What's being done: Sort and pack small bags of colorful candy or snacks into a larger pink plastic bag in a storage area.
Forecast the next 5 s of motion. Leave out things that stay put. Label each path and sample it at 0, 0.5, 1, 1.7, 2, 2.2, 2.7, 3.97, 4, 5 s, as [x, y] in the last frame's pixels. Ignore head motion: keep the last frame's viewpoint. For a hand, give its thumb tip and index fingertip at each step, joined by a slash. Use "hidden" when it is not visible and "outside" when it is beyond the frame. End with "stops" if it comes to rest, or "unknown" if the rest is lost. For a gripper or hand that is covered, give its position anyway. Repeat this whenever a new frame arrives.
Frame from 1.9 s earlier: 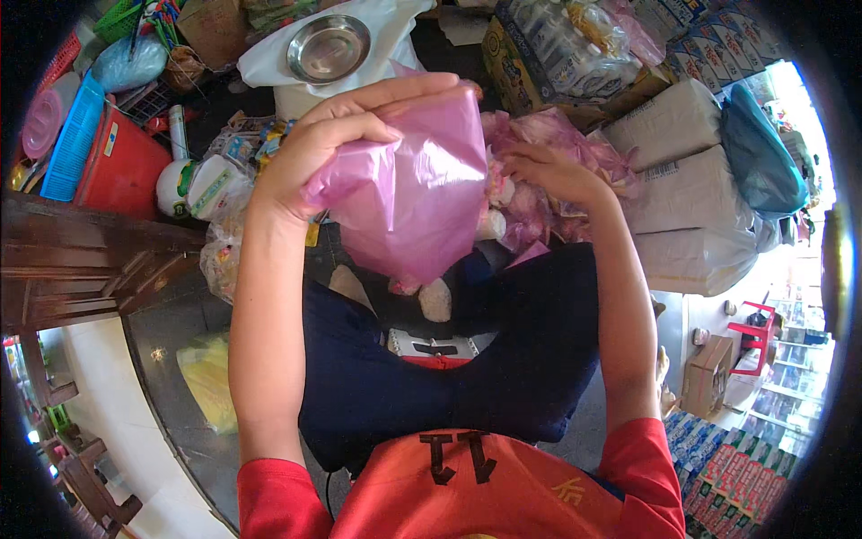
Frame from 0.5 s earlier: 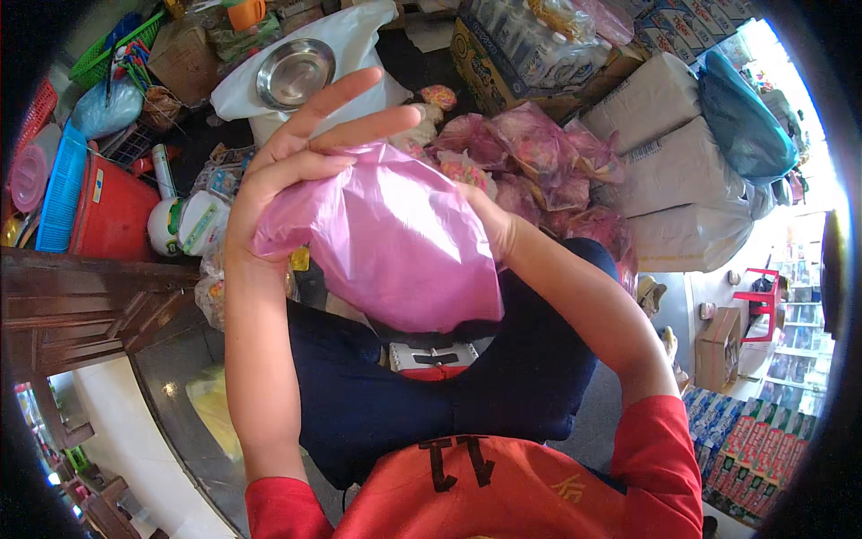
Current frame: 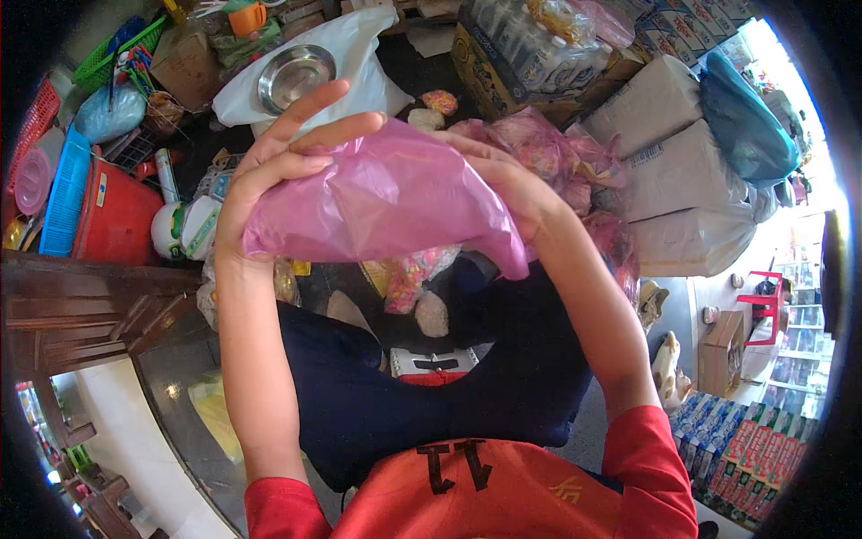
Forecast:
pink plastic bag: [384, 199] [396, 161] [378, 170] [455, 211] [440, 191] [443, 189] [428, 118] [385, 144] [385, 145] [397, 184]
left hand: [301, 169]/[346, 89] [304, 136]/[318, 97] [269, 126]/[277, 97] [440, 153]/[437, 169] [425, 150]/[423, 167] [419, 145]/[418, 164] [358, 121]/[369, 128] [282, 114]/[298, 108] [286, 114]/[303, 109] [352, 126]/[326, 111]
right hand: [446, 148]/[412, 138] [493, 113]/[486, 92] [481, 133]/[465, 102] [449, 141]/[438, 115] [449, 136]/[439, 108] [456, 132]/[446, 107] [499, 114]/[498, 83] [511, 120]/[512, 91] [511, 120]/[513, 91] [453, 135]/[444, 132]

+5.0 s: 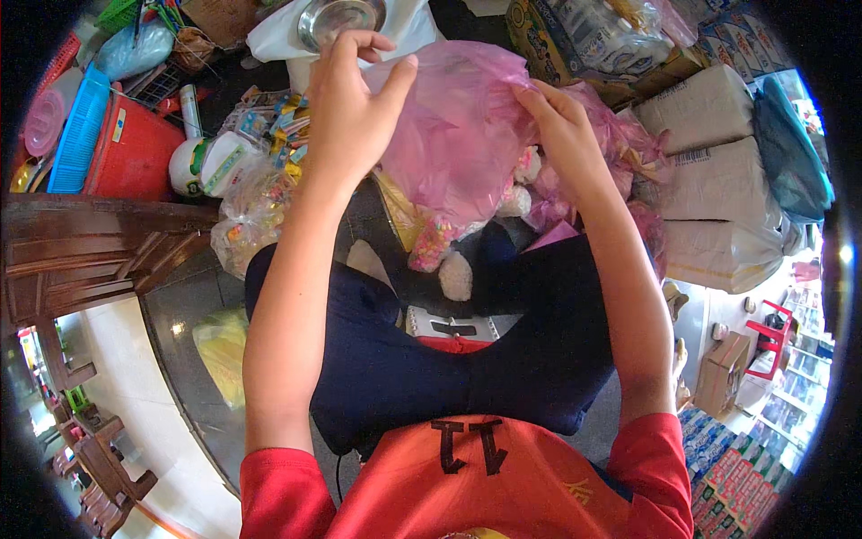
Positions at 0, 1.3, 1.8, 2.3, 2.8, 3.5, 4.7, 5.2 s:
pink plastic bag: [451, 132] [749, 44] [407, 145] [270, 108] [255, 104] [284, 121] [285, 135] [296, 129]
red and yellow printed paper packet: [397, 213] [397, 213] [397, 213] [397, 213] [398, 204] [399, 205] [396, 192] [383, 175]

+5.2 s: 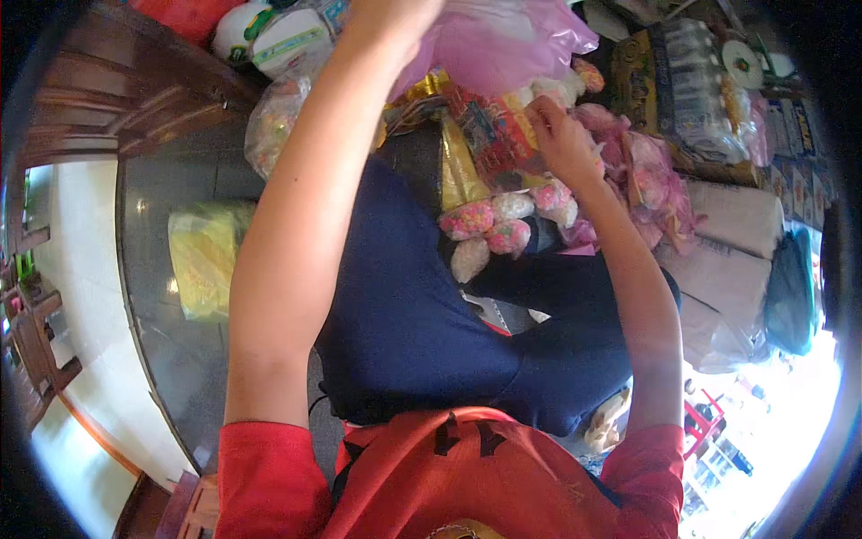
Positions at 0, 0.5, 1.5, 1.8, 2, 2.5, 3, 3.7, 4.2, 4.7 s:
pink plastic bag: [498, 43] [523, 31] [476, 178] [517, 209] [554, 199] [556, 174] [555, 164] [499, 51] [499, 61] [499, 51]
red and yellow printed paper packet: [496, 132] [621, 151] [634, 140] [645, 126] [677, 117] [662, 106] [666, 96] [661, 139] [647, 142] [651, 149]
left hand: outside outside [548, 14]/[541, 11] [569, 40]/[560, 37] [604, 38]/[599, 29] [584, 58]/[571, 60] [553, 21]/[549, 14] [575, 34]/[569, 32] [595, 58]/[590, 42] [583, 38]/[580, 15]
right hand: [533, 114]/[537, 114] [646, 149]/[658, 139] [741, 171]/[712, 156] [695, 165]/[680, 142] [721, 174]/[710, 147] [709, 170]/[697, 149] [716, 176]/[703, 150] [713, 184]/[703, 164] [712, 184]/[701, 158] [708, 201]/[704, 172]

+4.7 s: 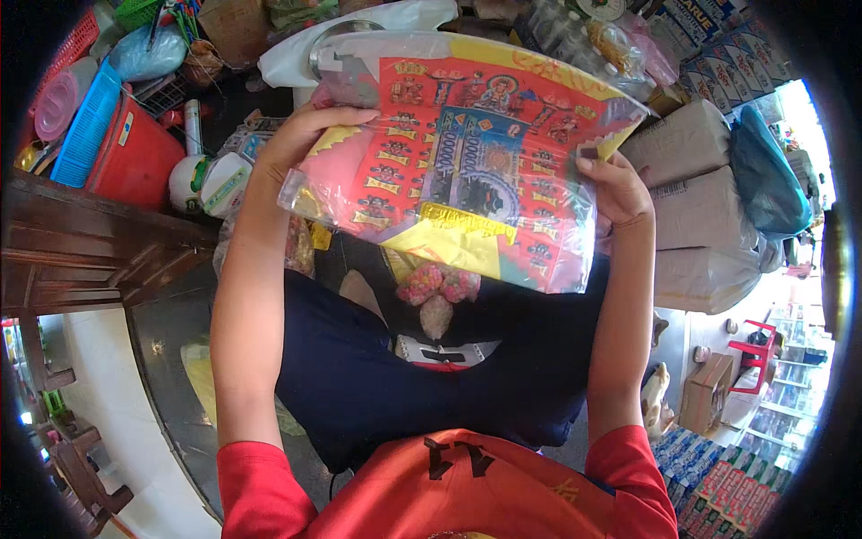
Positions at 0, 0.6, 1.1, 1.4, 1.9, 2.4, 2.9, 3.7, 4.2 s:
pink plastic bag: [323, 162] [358, 187] [325, 153] [300, 122] [320, 67] [654, 70] [533, 24] [546, 49] [469, 25]
red and yellow printed paper packet: [469, 162] [481, 132] [455, 133] [424, 139] [414, 139] [568, 86] [499, 95] [533, 88] [487, 96]
left hand: [369, 114]/[378, 86] [353, 119]/[347, 130] [322, 56]/[331, 78] outside/[364, 41] outside [688, 255]/[622, 181] [369, 42]/[385, 37] [496, 189]/[494, 187] [291, 64]/[309, 47]
right hand: [583, 161]/[568, 137] [562, 134]/[556, 121] [524, 160]/[519, 146] [489, 177]/[486, 154] [486, 179]/[482, 149] [567, 160]/[552, 137] [578, 151]/[560, 136] [601, 171]/[573, 145] [562, 160]/[535, 147]

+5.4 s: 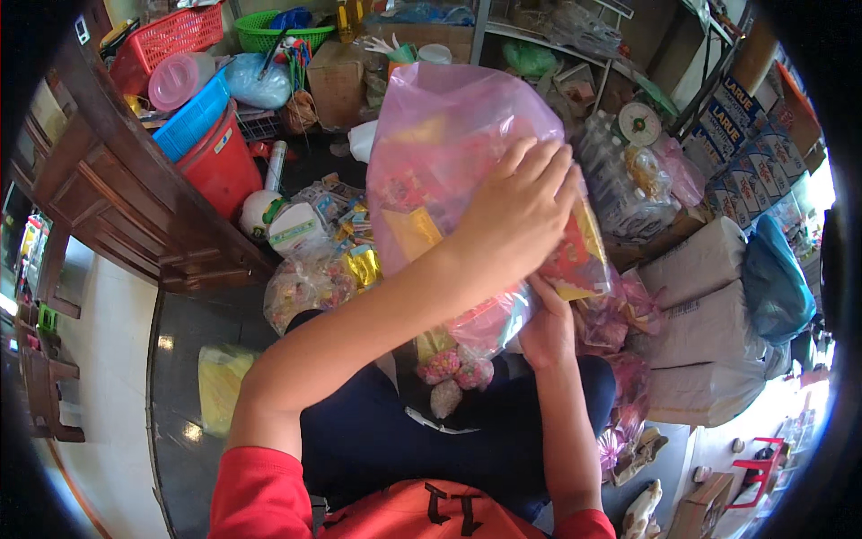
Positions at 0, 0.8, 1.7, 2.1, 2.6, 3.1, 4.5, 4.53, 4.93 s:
pink plastic bag: [451, 155] [494, 169] [529, 170] [527, 164] [462, 144] [464, 147] [514, 150] [518, 154] [490, 179]
red and yellow printed paper packet: [492, 222] [494, 204] [530, 211] [532, 217] [496, 232] [508, 224] [536, 215] [538, 216] [515, 226]
left hand: [571, 217]/[580, 166] [588, 290]/[595, 272] [420, 191]/[440, 186] [429, 192]/[456, 195] [392, 176]/[398, 165] [398, 184]/[392, 175] [443, 211]/[444, 202] [449, 218]/[451, 207] [302, 156]/[339, 146]
right hand: [535, 275]/[532, 255] [544, 277]/[534, 253] [568, 276]/[561, 255] [574, 276]/[567, 255] [557, 275]/[558, 255] [557, 273]/[561, 254] [552, 273]/[548, 254] stops

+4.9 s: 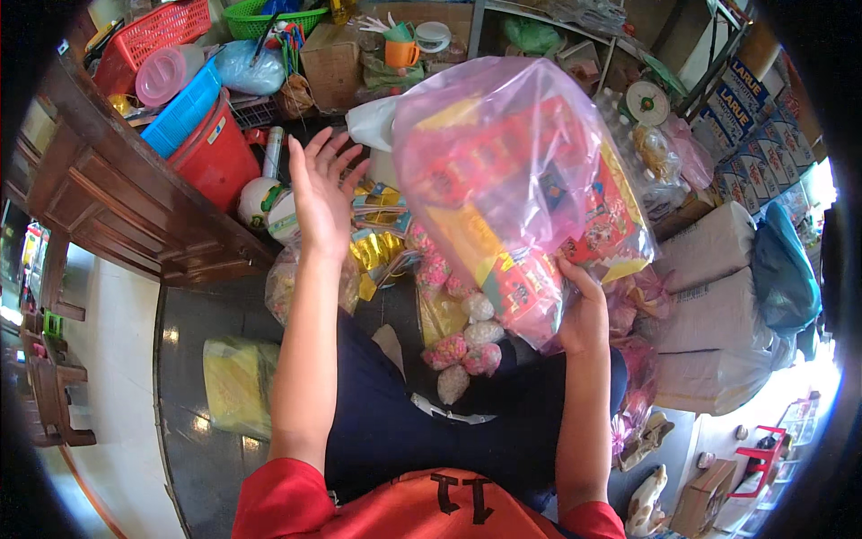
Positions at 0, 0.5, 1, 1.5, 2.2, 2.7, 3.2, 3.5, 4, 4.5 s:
pink plastic bag: [496, 159] [436, 216] [442, 227] [460, 247] [462, 264] [475, 244] [486, 232] [488, 228] [496, 253] [509, 253]
red and yellow printed paper packet: [523, 209] [484, 240] [492, 248] [515, 263] [494, 279] [484, 271] [481, 249] [479, 237] [485, 251] [492, 253]
left hand: [293, 143]/[334, 129] [356, 161]/[391, 154] [407, 197]/[417, 168] [419, 228]/[427, 193] [421, 230]/[429, 210] [386, 207]/[397, 191] [386, 200]/[394, 183] [376, 189]/[383, 172] [422, 213]/[413, 195] [445, 244]/[434, 200]
right hand: [565, 263]/[560, 244] [554, 281]/[549, 254] [553, 287]/[551, 258] [615, 258]/[590, 244] [594, 252]/[577, 247] [616, 247]/[599, 233] [603, 247]/[603, 241] [607, 245]/[598, 233] [608, 243]/[594, 234] [623, 247]/[612, 239]

